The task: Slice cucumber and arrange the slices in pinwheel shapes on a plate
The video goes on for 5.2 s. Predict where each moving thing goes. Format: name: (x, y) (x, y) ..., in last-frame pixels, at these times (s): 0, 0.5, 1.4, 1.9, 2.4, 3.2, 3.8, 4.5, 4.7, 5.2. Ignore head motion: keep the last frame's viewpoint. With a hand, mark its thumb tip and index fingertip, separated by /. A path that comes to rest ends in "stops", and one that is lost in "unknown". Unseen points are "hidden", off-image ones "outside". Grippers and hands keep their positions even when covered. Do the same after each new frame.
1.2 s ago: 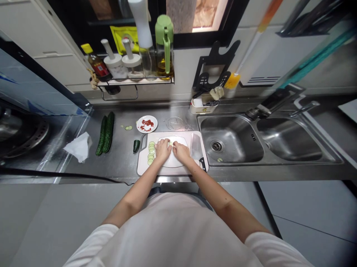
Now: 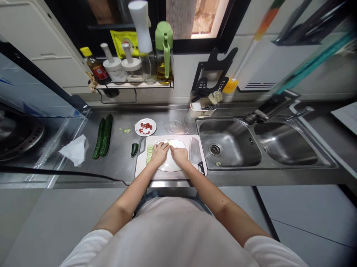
thin cucumber slice: hidden hidden hidden hidden hidden (148, 166) (148, 166) (163, 163) (164, 159) (164, 157)
left hand: (167, 150)/(171, 146) (167, 150)/(172, 145) (167, 150)/(171, 145) (167, 149)/(171, 146) (159, 148)/(161, 144) (147, 166)/(144, 165) (148, 166)/(147, 166) (164, 162)/(160, 160) (160, 156)/(159, 157) (159, 151)/(163, 157)
right hand: (171, 149)/(171, 147) (171, 149)/(171, 147) (171, 149)/(171, 147) (172, 148)/(172, 147) (178, 149)/(177, 147) (182, 158)/(180, 158) (182, 159)/(180, 159) (165, 159)/(164, 161) (167, 156)/(166, 157) (167, 153)/(166, 155)

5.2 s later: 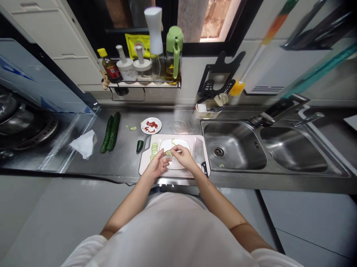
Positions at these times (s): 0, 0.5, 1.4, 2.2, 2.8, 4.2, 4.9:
thin cucumber slice: (168, 154) (170, 152) (171, 146) (174, 142) stops
left hand: (165, 148)/(168, 154) (169, 151)/(169, 146) (171, 149)/(168, 145) (171, 144)/(170, 143) stops
right hand: (172, 150)/(171, 152) (174, 150)/(173, 152) (176, 147)/(175, 149) (177, 141)/(176, 141) (177, 141)/(177, 142) (181, 142)/(181, 143) (179, 145)/(179, 145)

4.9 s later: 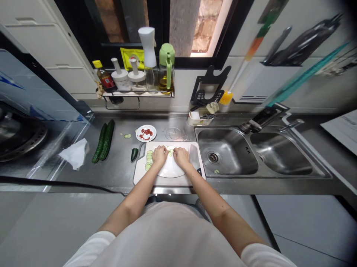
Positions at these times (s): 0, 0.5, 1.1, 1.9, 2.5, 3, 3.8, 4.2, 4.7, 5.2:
thin cucumber slice: hidden hidden (148, 168) (148, 166) (161, 166) (165, 165) (167, 162) (168, 161) (174, 163) (177, 158)
left hand: (168, 150)/(166, 151) (160, 155)/(160, 155) (146, 170)/(144, 167) (147, 168)/(146, 168) (160, 166)/(157, 167) (161, 162)/(162, 162) (169, 164)/(166, 155) (171, 165)/(166, 153) (173, 164)/(172, 155) (176, 161)/(178, 154)
right hand: (174, 152)/(174, 151) (177, 157)/(175, 156) (181, 166)/(179, 167) (179, 168)/(177, 169) (166, 167)/(163, 162) (169, 165)/(166, 164) (172, 166)/(169, 165) (172, 165)/(172, 168) (177, 165)/(177, 168) (181, 163)/(181, 163)

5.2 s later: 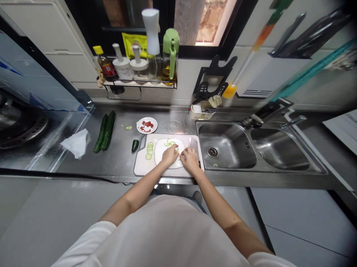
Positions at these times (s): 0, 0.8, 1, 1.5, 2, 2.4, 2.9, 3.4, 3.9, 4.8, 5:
left hand: (177, 153)/(178, 147) (178, 152)/(178, 150) (178, 152)/(178, 149) (178, 152)/(179, 149) (178, 152)/(179, 149) (178, 152)/(179, 149) (178, 152)/(179, 149) (176, 156)/(177, 154) (176, 156)/(179, 153) (153, 161)/(154, 158) (148, 162)/(149, 158)

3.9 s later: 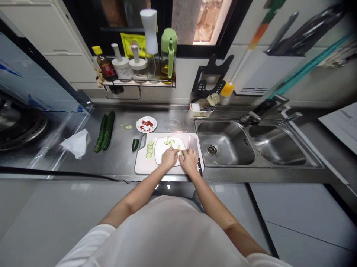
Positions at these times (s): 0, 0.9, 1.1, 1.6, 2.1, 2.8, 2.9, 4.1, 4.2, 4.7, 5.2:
thin cucumber slice: hidden hidden hidden (148, 156) (151, 154) (164, 159) (164, 158) (165, 154) (166, 154) (172, 158) (179, 149)
left hand: (176, 153)/(179, 151) (153, 159)/(154, 156) (148, 160)/(150, 157) (148, 157)/(145, 154) (151, 154)/(149, 153) (162, 155)/(161, 154) (161, 154)/(162, 155) (166, 155)/(163, 146) (167, 155)/(163, 146) (173, 160)/(170, 155) (179, 152)/(177, 150)
right hand: (181, 155)/(181, 152) (183, 155)/(182, 153) (181, 156)/(181, 154) (179, 160)/(178, 159) (179, 159)/(176, 157) (167, 155)/(166, 157) (167, 155)/(166, 157) (169, 156)/(168, 157) (170, 156)/(169, 157) (175, 159)/(175, 160) (182, 149)/(182, 149)

